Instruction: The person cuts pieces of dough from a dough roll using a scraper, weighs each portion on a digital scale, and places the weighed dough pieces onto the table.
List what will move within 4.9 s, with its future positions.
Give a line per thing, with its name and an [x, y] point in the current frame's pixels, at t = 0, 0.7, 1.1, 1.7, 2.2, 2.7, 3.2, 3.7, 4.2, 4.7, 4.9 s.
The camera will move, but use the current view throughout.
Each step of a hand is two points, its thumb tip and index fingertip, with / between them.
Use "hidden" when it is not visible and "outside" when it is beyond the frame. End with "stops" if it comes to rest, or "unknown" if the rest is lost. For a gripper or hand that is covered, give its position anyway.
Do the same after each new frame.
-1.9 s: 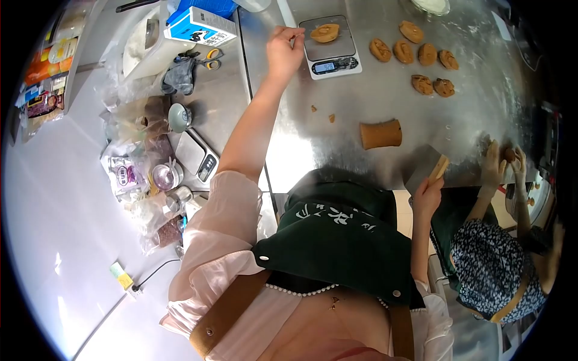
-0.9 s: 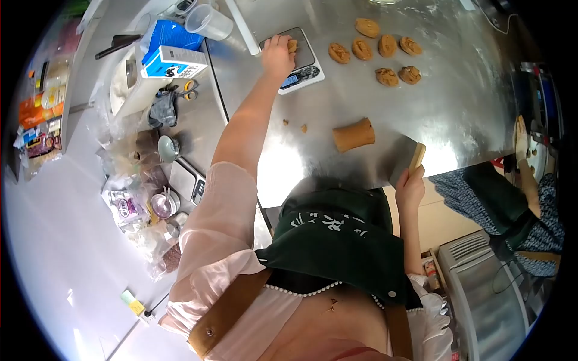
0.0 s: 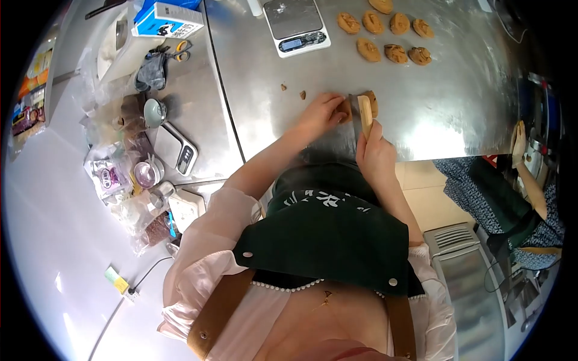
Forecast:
metal dough scraper with wooden handle: [361, 119] [349, 105] [409, 123] [415, 136] stops
oval brown dough piece: hidden hidden [339, 120] [291, 11] stops
left hand: [340, 114]/[344, 98] [340, 113]/[337, 97] [336, 127]/[335, 109] [293, 21]/[279, 3] [280, 83]/[279, 78] [282, 90]/[283, 86] [305, 99]/[306, 94] [283, 13]/[286, 9] [267, 25]/[272, 18] [256, 49]/[259, 44] [260, 43]/[264, 37]
right hand: [362, 136]/[373, 121] [348, 122]/[357, 113] [405, 133]/[419, 129] [413, 141]/[425, 140] stops

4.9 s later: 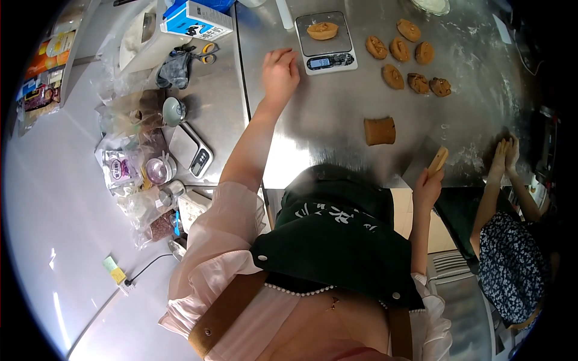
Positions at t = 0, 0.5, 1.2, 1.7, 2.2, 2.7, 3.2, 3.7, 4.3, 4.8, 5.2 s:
metal dough scraper with wooden handle: [428, 161] [427, 159] [428, 160] [428, 160] [428, 161] [430, 162] [428, 160] [394, 143] [383, 127] [421, 150] [430, 154]
oval brown dough piece: [322, 31] [327, 31] [323, 31] [323, 31] [323, 31] [339, 35] [385, 26] [380, 22] stops
oval brown dough piece: hidden hidden hidden hidden hidden hidden hidden hidden hidden [369, 145] [331, 48]
left hand: [292, 59]/[297, 53] [320, 27]/[319, 22] [315, 28]/[315, 26] [336, 125]/[340, 123] [327, 91]/[328, 81] [329, 39]/[344, 29] [377, 30]/[387, 22] [367, 138]/[371, 121] [367, 135]/[369, 119] [363, 152]/[368, 137] [332, 56]/[332, 42]
right hand: [426, 168]/[436, 167] [427, 167]/[435, 168] [426, 168]/[435, 167] [426, 167]/[435, 166] [427, 168]/[436, 168] [427, 169]/[437, 169] [425, 168]/[436, 164] [392, 159]/[404, 147] [381, 142]/[391, 133] [415, 158]/[427, 153] [427, 162]/[438, 160]

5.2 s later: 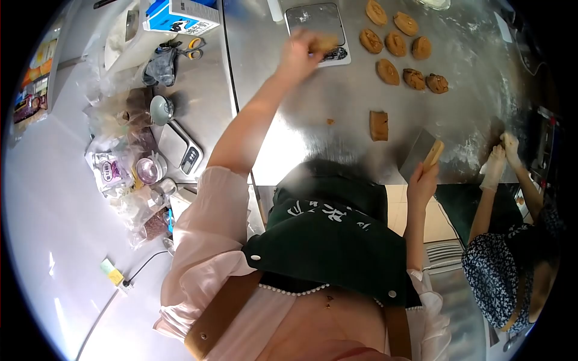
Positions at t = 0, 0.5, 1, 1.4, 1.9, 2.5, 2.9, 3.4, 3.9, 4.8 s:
metal dough scraper with wooden handle: [424, 154] [422, 154] [422, 154] [421, 155] [422, 155] [372, 129] [357, 114] [363, 117] [423, 163] [418, 161]
oval brown dough piece: [322, 42] [310, 23] [310, 23] [310, 23] [312, 23] [338, 105] [337, 106] [327, 91] [310, 25] [310, 24]
left hand: [323, 51]/[324, 36] [313, 61]/[312, 50] [331, 126]/[333, 121] [328, 122]/[330, 120] [316, 50]/[309, 31] [340, 110]/[337, 100] [336, 111]/[334, 99] [326, 98]/[325, 82] [305, 35]/[300, 15] [324, 127]/[328, 119]
right hand: [420, 163]/[432, 160] [420, 162]/[432, 160] [420, 163]/[432, 160] [420, 163]/[432, 161] [420, 162]/[433, 158] [370, 145]/[383, 134] [354, 132]/[365, 121] [361, 133]/[373, 123] [420, 171]/[433, 169] [417, 169]/[429, 168]

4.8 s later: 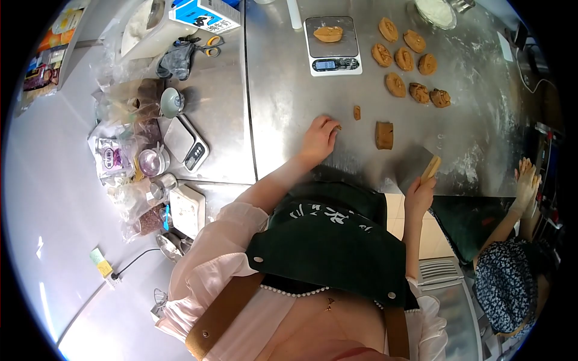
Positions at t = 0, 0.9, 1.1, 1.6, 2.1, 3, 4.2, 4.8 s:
metal dough scraper with wooden handle: [420, 170] [405, 151] [367, 135] [360, 120] [387, 146] [423, 171] [426, 171] [429, 174]
oval brown dough piece: [328, 34] [328, 34] [328, 34] [328, 34] [328, 34] [328, 34] [351, 38] [453, 81]
left hand: [334, 132]/[338, 124] [350, 116]/[357, 111] [345, 119]/[350, 114] [344, 122]/[350, 118] [319, 37]/[327, 29] [344, 139]/[344, 133] [345, 42]/[356, 32] [446, 76]/[460, 79]
right hand: [419, 177]/[430, 176] [399, 165]/[409, 160] [365, 148]/[377, 139] [356, 136]/[366, 129] [383, 162]/[398, 150] [421, 179]/[432, 178] [423, 181]/[433, 178] [423, 185]/[434, 181]

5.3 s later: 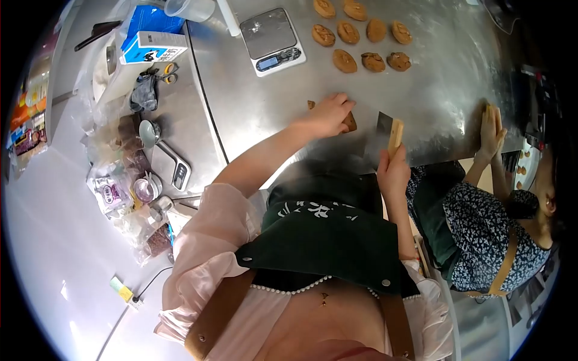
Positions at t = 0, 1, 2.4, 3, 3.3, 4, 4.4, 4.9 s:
metal dough scraper with wooden handle: [389, 137] [377, 136] [376, 135] [346, 118] [348, 116] [382, 133] [375, 129] [376, 133]
brown dough roll: [348, 121] [258, 31] [342, 111] [338, 115] [340, 127] [260, 33] stops
left hand: [345, 126]/[353, 106] [247, 56]/[231, 44] [339, 116]/[338, 101] [335, 122]/[334, 106] [335, 137]/[335, 118] [262, 53]/[254, 37] [306, 104]/[306, 95] [302, 118]/[304, 113]
right hand: [384, 152]/[399, 142] [375, 148]/[389, 140] [373, 146]/[387, 137] [347, 134]/[355, 123] [349, 131]/[358, 120] [379, 144]/[393, 138] [373, 138]/[386, 131] [376, 143]/[389, 136]

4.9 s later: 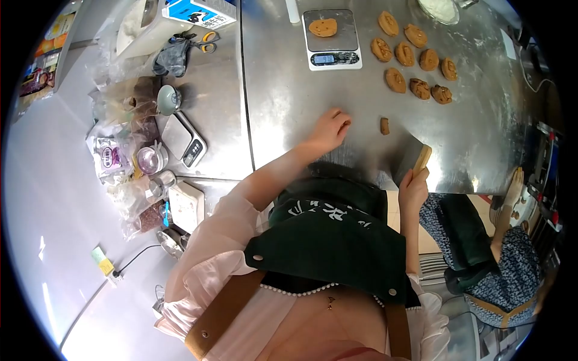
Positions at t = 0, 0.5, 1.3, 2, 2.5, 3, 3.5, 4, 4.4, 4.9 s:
metal dough scraper with wooden handle: [413, 161] [414, 161] [378, 124] [381, 118] [416, 155] [416, 160] [419, 162] [419, 162] [410, 155] [337, 129]
brown dough roll: [322, 28] [328, 27] [355, 115] [354, 127] [331, 28] [328, 29] [328, 29] [328, 29] [333, 43] [317, 113]
small brown dough chunk: [356, 121] [358, 134] [358, 134] [358, 134] [358, 134] [358, 134] [358, 134] [358, 134] [358, 134] hidden
left hand: [347, 127]/[350, 122] [329, 38]/[326, 17] [352, 113]/[354, 105] [351, 132]/[352, 114] [328, 34]/[330, 19] [334, 120]/[336, 111] [340, 132]/[344, 127] [329, 64]/[320, 41] [339, 57]/[333, 38] [315, 117]/[311, 106]
right hand: [410, 170]/[423, 167] [412, 172]/[424, 168] [378, 139]/[389, 128] [379, 132]/[389, 125] [411, 166]/[424, 159] [412, 170]/[426, 167] [414, 170]/[427, 168] [414, 170]/[426, 168] [401, 164]/[416, 157] [334, 144]/[347, 131]

